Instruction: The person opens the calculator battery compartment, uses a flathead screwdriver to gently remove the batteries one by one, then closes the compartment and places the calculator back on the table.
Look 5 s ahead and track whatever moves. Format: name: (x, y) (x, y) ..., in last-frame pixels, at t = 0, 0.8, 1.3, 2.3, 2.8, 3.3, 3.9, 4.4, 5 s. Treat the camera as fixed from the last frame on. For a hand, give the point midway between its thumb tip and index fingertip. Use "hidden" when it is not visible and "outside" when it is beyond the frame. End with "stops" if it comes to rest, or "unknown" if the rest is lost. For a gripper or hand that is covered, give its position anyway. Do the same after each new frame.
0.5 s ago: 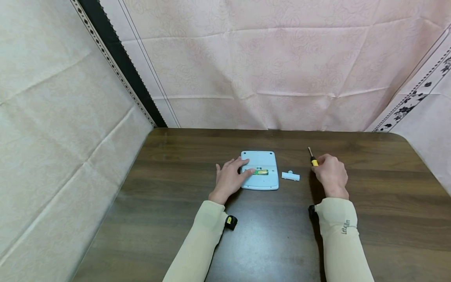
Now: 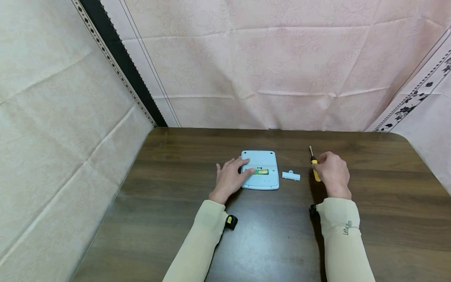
green battery: (261, 172) (261, 172) (261, 172) (260, 172) (260, 172) (260, 171) (267, 165) (276, 160) (282, 158)
right hand: (316, 162) (286, 157) (263, 165) (257, 173) (257, 173) (259, 171) (266, 165) (275, 160) (282, 158)

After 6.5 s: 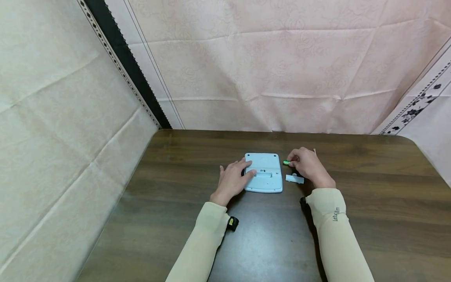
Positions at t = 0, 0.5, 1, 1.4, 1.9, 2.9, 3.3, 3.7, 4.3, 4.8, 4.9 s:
right hand: (288, 163) (289, 161) (288, 162) (289, 163) (290, 165) (293, 166) (295, 169) (294, 175) (294, 178) (294, 170) (292, 168)

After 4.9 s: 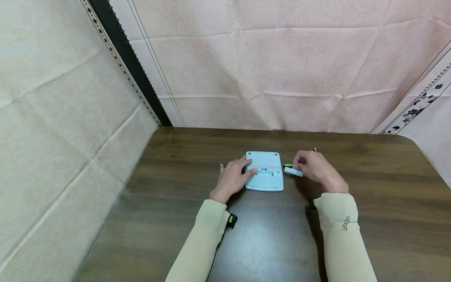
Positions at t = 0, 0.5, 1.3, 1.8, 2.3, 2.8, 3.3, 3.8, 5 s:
light blue battery cover: (294, 172) (281, 165) (264, 171) stops
right hand: (293, 167) (283, 161) (265, 166) stops

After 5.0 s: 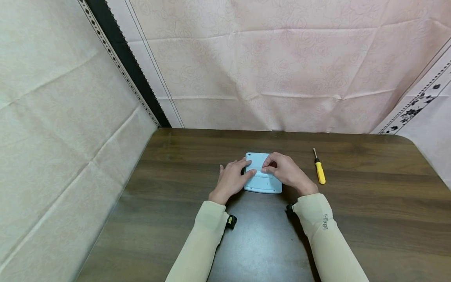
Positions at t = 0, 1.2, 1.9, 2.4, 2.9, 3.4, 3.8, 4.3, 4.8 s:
light blue calculator: (264, 172) (264, 172) (264, 172) (264, 172) (263, 173) (264, 172) (264, 165) (264, 159) (261, 157)
right hand: (263, 170) (264, 168) (265, 169) (273, 166) (274, 167) (274, 162) (277, 155) stops

